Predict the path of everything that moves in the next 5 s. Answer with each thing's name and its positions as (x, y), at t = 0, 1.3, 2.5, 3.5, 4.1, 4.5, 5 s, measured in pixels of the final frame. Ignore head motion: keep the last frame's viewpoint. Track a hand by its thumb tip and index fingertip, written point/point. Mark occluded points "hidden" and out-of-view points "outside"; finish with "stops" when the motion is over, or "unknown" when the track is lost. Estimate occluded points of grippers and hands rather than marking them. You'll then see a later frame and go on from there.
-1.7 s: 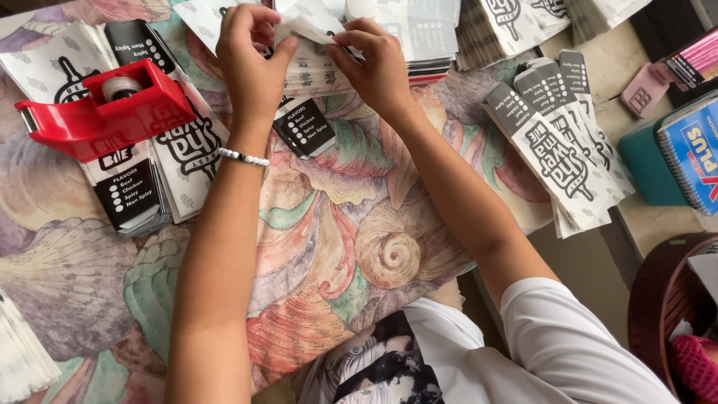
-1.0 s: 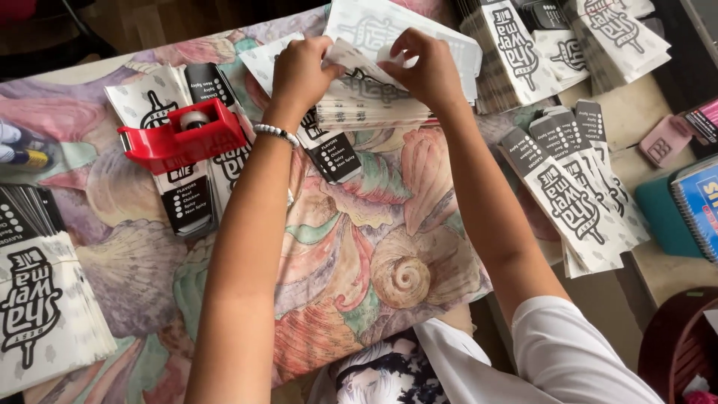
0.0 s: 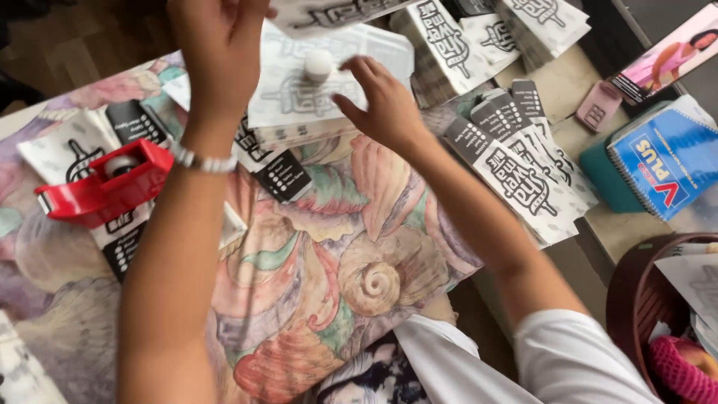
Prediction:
printed shawarma paper wrapper: (337, 11) (386, 264) (356, 226) (335, 229) (348, 223) (357, 250) (355, 254)
left hand: outside (320, 293)/(323, 262) (286, 253)/(287, 239) (285, 256)/(278, 235) (303, 254)/(299, 240) (291, 258)/(297, 243) (293, 260)/(297, 246)
right hand: (337, 93)/(342, 75) (643, 93)/(635, 98) (653, 93)/(663, 59) (484, 204)/(540, 134) (404, 215)/(416, 186) (634, 86)/(664, 50) (669, 80)/outside

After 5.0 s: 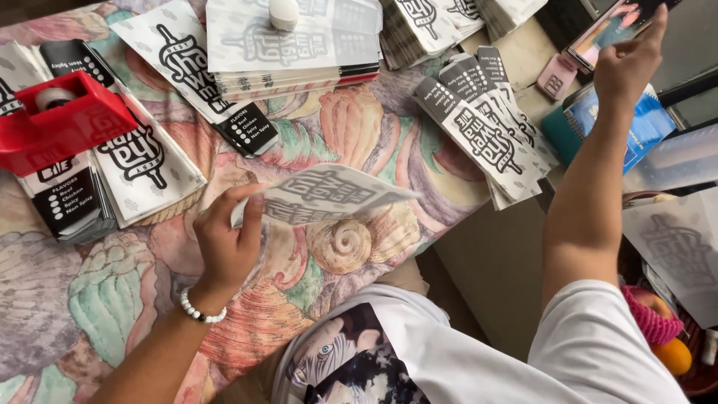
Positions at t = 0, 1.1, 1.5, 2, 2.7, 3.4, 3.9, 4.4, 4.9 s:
printed shawarma paper wrapper: (323, 195) (321, 170) (318, 177) (320, 165) (318, 173) (315, 173) (301, 163) (306, 145) (296, 157)
left hand: (258, 197)/(262, 185) (273, 195)/(270, 183) (267, 192)/(264, 178) (263, 191)/(265, 171) (262, 194)/(263, 175) (261, 194)/(261, 175) (250, 187)/(252, 175) (251, 177)/(247, 169) (239, 180)/(246, 174)
right hand: (615, 49)/(662, 2) (377, 172)/(389, 144) (384, 177)/(393, 134) (555, 66)/(545, 57) (590, 70)/(609, 42) (595, 70)/(607, 47) (491, 128)/(516, 80) (352, 154)/(364, 134) (369, 145)/(392, 110)

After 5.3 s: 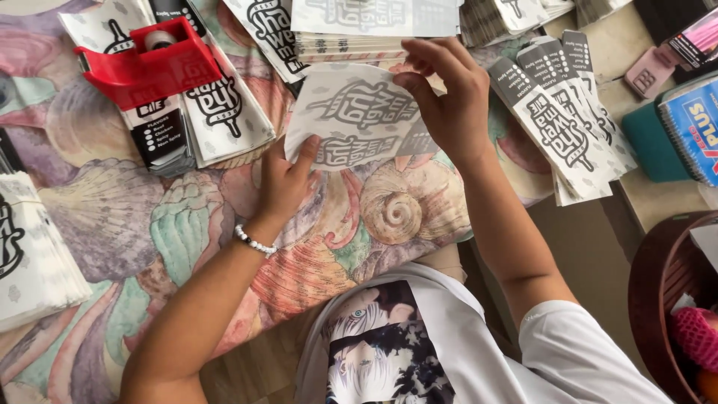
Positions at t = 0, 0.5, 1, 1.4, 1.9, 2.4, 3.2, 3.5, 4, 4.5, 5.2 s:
printed shawarma paper wrapper: (361, 118) (390, 198) (368, 219) (370, 221) (371, 222) (368, 222) (380, 218) stops
left hand: (317, 143)/(321, 135) (283, 172)/(284, 130) (309, 166)/(313, 163) (303, 164)/(307, 168) (309, 169)/(313, 171) (283, 168)/(283, 179) (318, 190)/(323, 168) (318, 189)/(329, 165) (320, 187)/(342, 167) (326, 185)/(352, 168) (329, 190)/(352, 168)
right hand: (396, 71)/(407, 46) (389, 131)/(385, 133) (355, 162)/(354, 162) (364, 164)/(361, 166) (360, 170)/(343, 169) (358, 171)/(333, 171) (419, 156)/(412, 161) (420, 164)/(398, 160) (423, 171)/(392, 166) (421, 170)/(385, 164) (457, 167)/(450, 163)

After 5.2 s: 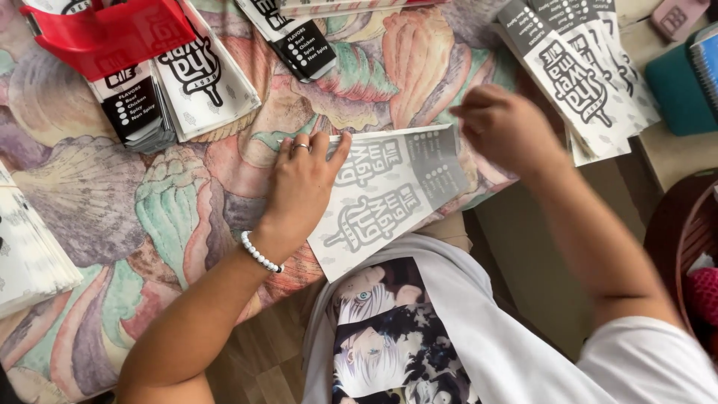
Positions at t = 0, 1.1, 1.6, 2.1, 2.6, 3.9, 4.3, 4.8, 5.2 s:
printed shawarma paper wrapper: (379, 191) (375, 192) (376, 192) (374, 191) (377, 193) (390, 133) (375, 143) (377, 142) (385, 146)
left hand: (323, 162)/(346, 138) (342, 147)/(352, 134) (349, 157)/(368, 133) (350, 157)/(369, 132) (351, 149)/(364, 137) (276, 212)/(271, 102) (289, 136)/(290, 122) (291, 145)/(294, 142) (314, 192)/(319, 192)
right hand: (461, 131)/(452, 127) (431, 129)/(417, 125) (420, 134)/(421, 133) (461, 132)/(462, 134) (453, 150)/(437, 137) (438, 91)/(457, 86) (381, 99)/(382, 90) (366, 207)/(356, 197) (364, 208)/(353, 195)

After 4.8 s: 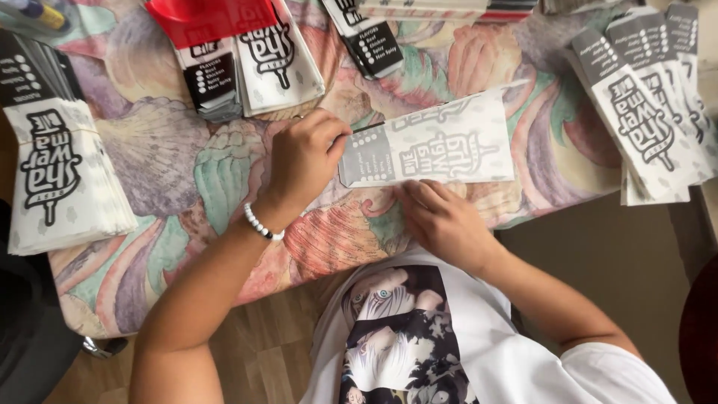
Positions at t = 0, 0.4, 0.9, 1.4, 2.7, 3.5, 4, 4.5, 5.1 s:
left hand: (344, 136)/(349, 134) (358, 184)/(363, 185) (354, 185)/(359, 186) (354, 186)/(362, 189) (363, 188)/(383, 180) (351, 185)/(380, 184) (347, 187)/(378, 188) (367, 189)/(380, 185) (370, 189)/(382, 188)
right hand: (408, 207)/(399, 195) (406, 207)/(398, 193) (401, 187)/(400, 185) (431, 187)/(426, 185) (406, 188)/(402, 186) (462, 183)/(457, 181) (472, 184)/(468, 182) (415, 174)/(410, 170) (386, 162)/(384, 152)

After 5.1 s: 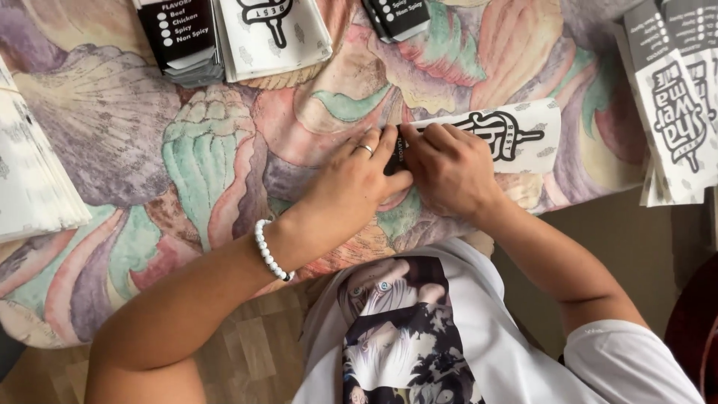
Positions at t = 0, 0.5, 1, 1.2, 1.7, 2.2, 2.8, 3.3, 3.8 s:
printed shawarma paper wrapper: (462, 143) (450, 139) (454, 137) (454, 138) (457, 136) (457, 137) (448, 138) (452, 134) (456, 138)
left hand: (386, 179)/(398, 176) (382, 178)/(393, 170) (372, 182)/(424, 165) (378, 183)/(428, 164) (376, 173)/(413, 169) (391, 174)/(409, 170) (404, 183)/(423, 168) (383, 174)/(405, 152) (398, 134)/(383, 115)
right hand: (407, 148)/(405, 135) (499, 111)/(486, 107) (483, 157)/(483, 140) (487, 178)/(475, 166) (525, 175)/(513, 164) (517, 169)/(515, 162) (517, 121)/(513, 102) (506, 192)/(490, 176) (529, 185)/(514, 176)

